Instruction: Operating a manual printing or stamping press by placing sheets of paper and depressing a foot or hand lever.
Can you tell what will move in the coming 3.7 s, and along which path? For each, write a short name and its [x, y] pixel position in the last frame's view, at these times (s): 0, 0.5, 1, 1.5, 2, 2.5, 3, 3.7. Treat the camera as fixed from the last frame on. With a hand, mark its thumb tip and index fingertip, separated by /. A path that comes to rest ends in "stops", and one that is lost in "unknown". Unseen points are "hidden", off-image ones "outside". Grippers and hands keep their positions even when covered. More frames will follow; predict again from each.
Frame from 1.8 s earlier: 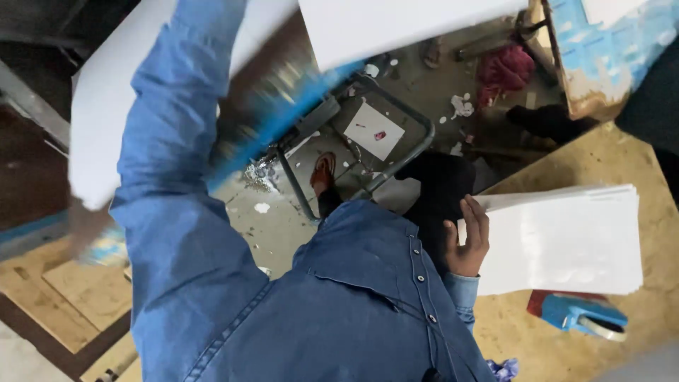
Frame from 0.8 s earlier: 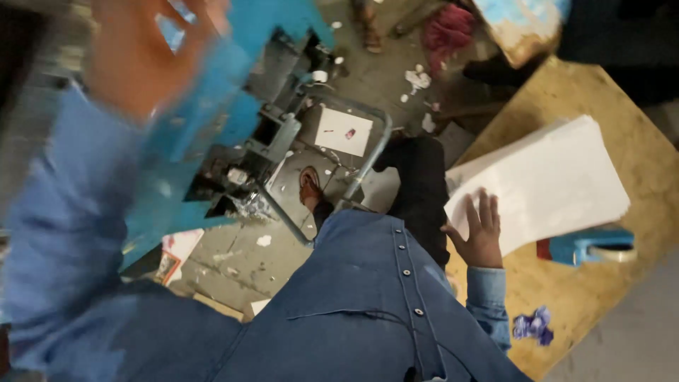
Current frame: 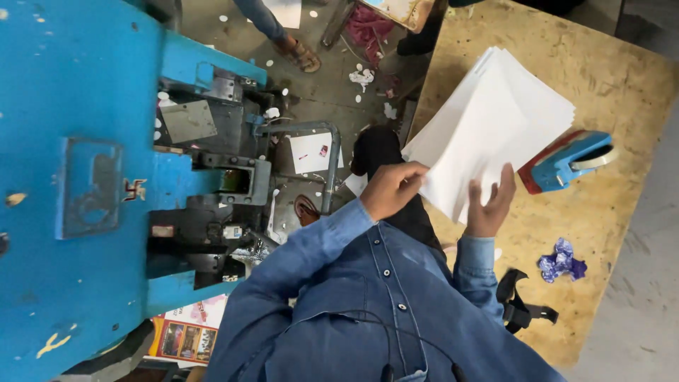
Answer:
white paper sheet: [477, 133] [267, 110] [160, 127] hidden hidden hidden hidden hidden
white paper sheet: hidden [389, 98] [377, 102] [359, 112] [359, 106] [302, 101] hidden hidden
white paper sheet: hidden [455, 147] [455, 147] [455, 147] [455, 147] [455, 147] [455, 147] [469, 132]
left hand: [423, 184]/[426, 177] [189, 134]/[181, 121] [120, 156]/[111, 163] [174, 125]/[161, 95] [318, 160]/[312, 148] [218, 135]/[215, 121] unknown
right hand: [465, 184]/[493, 168] [393, 158]/[394, 139] [390, 160]/[388, 143] [379, 163]/[375, 147] [376, 157]/[376, 139] [380, 156]/[376, 147] [385, 155]/[379, 147] [416, 198]/[432, 156]

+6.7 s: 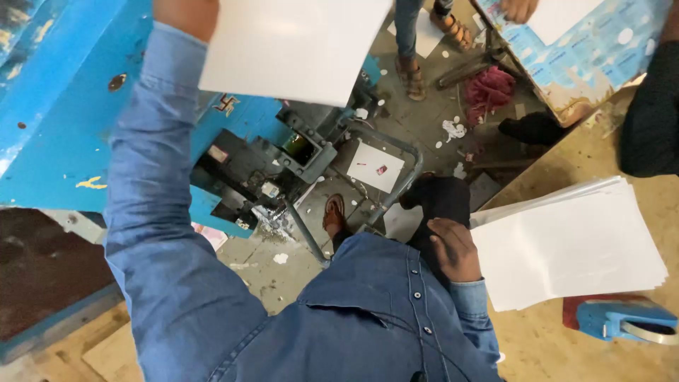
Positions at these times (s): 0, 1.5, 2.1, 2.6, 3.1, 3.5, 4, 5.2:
white paper sheet: [568, 246] [546, 234] [561, 259] [429, 129] [279, 77] [282, 76] hidden hidden
left hand: outside [268, 82]/[270, 68] [453, 228]/[457, 224] [342, 115]/[348, 103] [229, 67]/[220, 65] [229, 72]/[219, 68] [340, 179]/[352, 167] unknown
right hand: [433, 236]/[430, 224] [462, 255]/[494, 233] [457, 262]/[473, 249] [440, 252]/[444, 238] [422, 238]/[421, 227] [448, 251]/[459, 237] [475, 274]/[492, 258] [431, 243]/[430, 232]

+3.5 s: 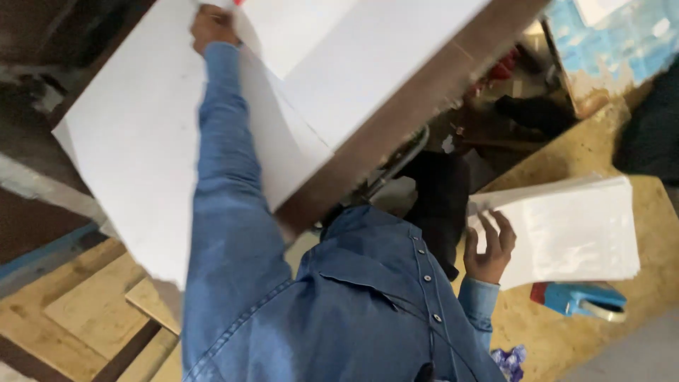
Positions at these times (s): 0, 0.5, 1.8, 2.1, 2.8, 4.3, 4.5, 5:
white paper sheet: [557, 233] [566, 232] hidden [318, 34] hidden hidden hidden hidden
white paper sheet: hidden hidden [566, 230] [566, 230] [555, 232] hidden [290, 39] hidden
white paper sheet: hidden hidden hidden hidden hidden [562, 238] [562, 238] [573, 249]
left hand: [228, 17]/[216, 11] [390, 149]/[402, 137] unknown
right hand: [467, 228]/[482, 214] [489, 251]/[509, 236] [455, 220]/[456, 209] [459, 219]/[459, 209] [466, 243]/[500, 223] [453, 233]/[454, 222] [462, 237]/[464, 227] [467, 251]/[496, 231]

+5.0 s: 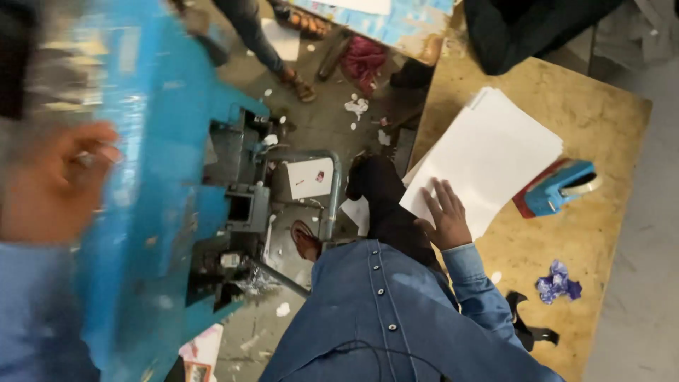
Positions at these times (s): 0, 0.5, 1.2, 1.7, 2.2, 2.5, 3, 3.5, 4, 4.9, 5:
white paper sheet: [483, 164] [499, 172] [321, 133] [193, 139] hidden hidden hidden hidden hidden hidden hidden
white paper sheet: hidden hidden [396, 141] [387, 165] [399, 169] [406, 162] [396, 165] [188, 81] [198, 147] hidden hidden
white paper sheet: hidden hidden [500, 160] [500, 160] [500, 160] [500, 160] [500, 160] [500, 160] [500, 160] [487, 179] [476, 179]
left hand: [99, 158]/[91, 143] [410, 200]/[416, 195] [277, 184]/[281, 168] [142, 167]/[130, 163] unknown
right hand: [416, 219]/[425, 188] [431, 223]/[433, 208] [414, 176]/[421, 171] [409, 172]/[407, 165] [429, 176]/[430, 171] [438, 179]/[439, 171] [437, 182]/[436, 174] [419, 189]/[412, 182] [447, 203]/[439, 197] [454, 222]/[457, 209] [441, 225]/[446, 210]

